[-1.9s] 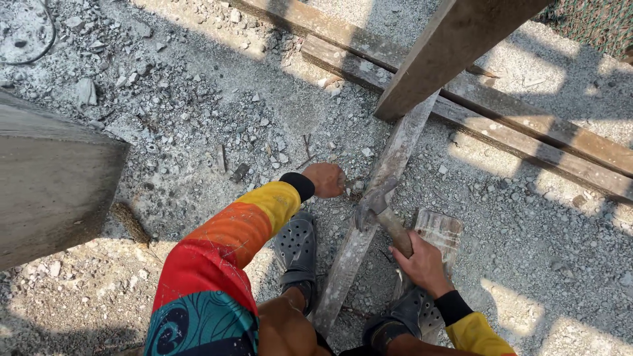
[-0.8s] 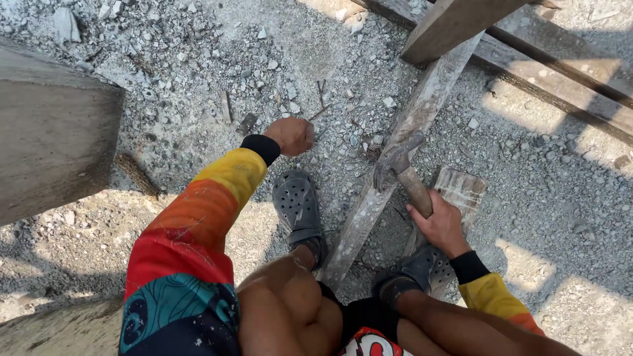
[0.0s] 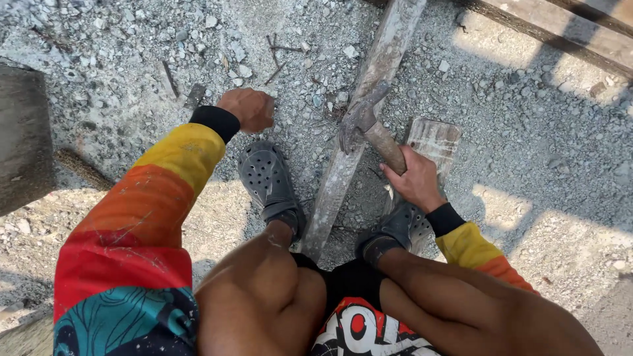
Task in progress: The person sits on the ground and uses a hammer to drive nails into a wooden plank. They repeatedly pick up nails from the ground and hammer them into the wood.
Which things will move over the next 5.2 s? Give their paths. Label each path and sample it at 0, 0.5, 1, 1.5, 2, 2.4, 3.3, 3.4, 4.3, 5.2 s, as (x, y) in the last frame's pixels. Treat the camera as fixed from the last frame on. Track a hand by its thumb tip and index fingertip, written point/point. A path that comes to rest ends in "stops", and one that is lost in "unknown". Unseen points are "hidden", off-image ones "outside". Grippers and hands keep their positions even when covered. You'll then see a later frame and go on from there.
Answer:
claw hammer with wooden handle: (378, 134) (422, 125) (426, 121) (426, 121) (426, 121) (426, 120) (441, 128) (417, 117) (439, 123) (444, 116)
thin rusty nail: (376, 174) (376, 174) (383, 168) (392, 159) (389, 102) (385, 80) (382, 76) stops
left hand: (273, 122)/(262, 118) (292, 111)/(282, 115) (280, 123)/(274, 125) (342, 134)/(343, 135) (375, 104)/(373, 111) (370, 85)/(368, 77) (365, 82)/(362, 79) (367, 83)/(362, 80) stops
right hand: (382, 165)/(393, 152) (432, 161)/(450, 143) (372, 167)/(376, 165) (399, 162)/(397, 153) (430, 142)/(443, 128) (432, 155)/(447, 140) (422, 162)/(419, 156) (411, 149)/(421, 142) (422, 160)/(420, 146) (428, 158)/(432, 130)

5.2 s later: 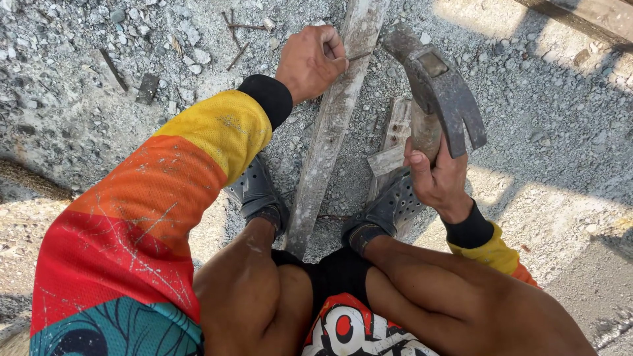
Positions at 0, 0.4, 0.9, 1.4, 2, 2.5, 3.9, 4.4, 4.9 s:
claw hammer with wooden handle: (431, 101) (397, 96) (404, 97) (396, 90) (401, 102) (391, 91) (404, 86) (389, 93) (399, 94)
thin rusty nail: (359, 56) (353, 58) (355, 54) (353, 55) (351, 56) (348, 54) (352, 49) (345, 53) (350, 50)
right hand: (416, 150)/(419, 117) (395, 133)/(402, 124) (401, 137)/(410, 128) (394, 125)/(404, 111) (395, 134)/(407, 102) (390, 123)/(399, 110) (400, 127)/(413, 111) (391, 128)/(401, 114) (399, 133)/(408, 118)

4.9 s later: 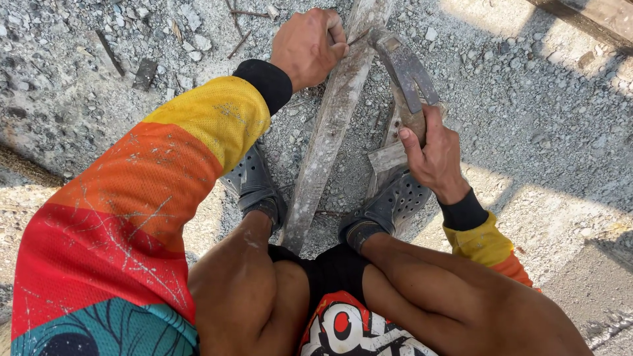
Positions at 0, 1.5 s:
right hand: (405, 128)/(414, 112) (394, 123)/(402, 107)

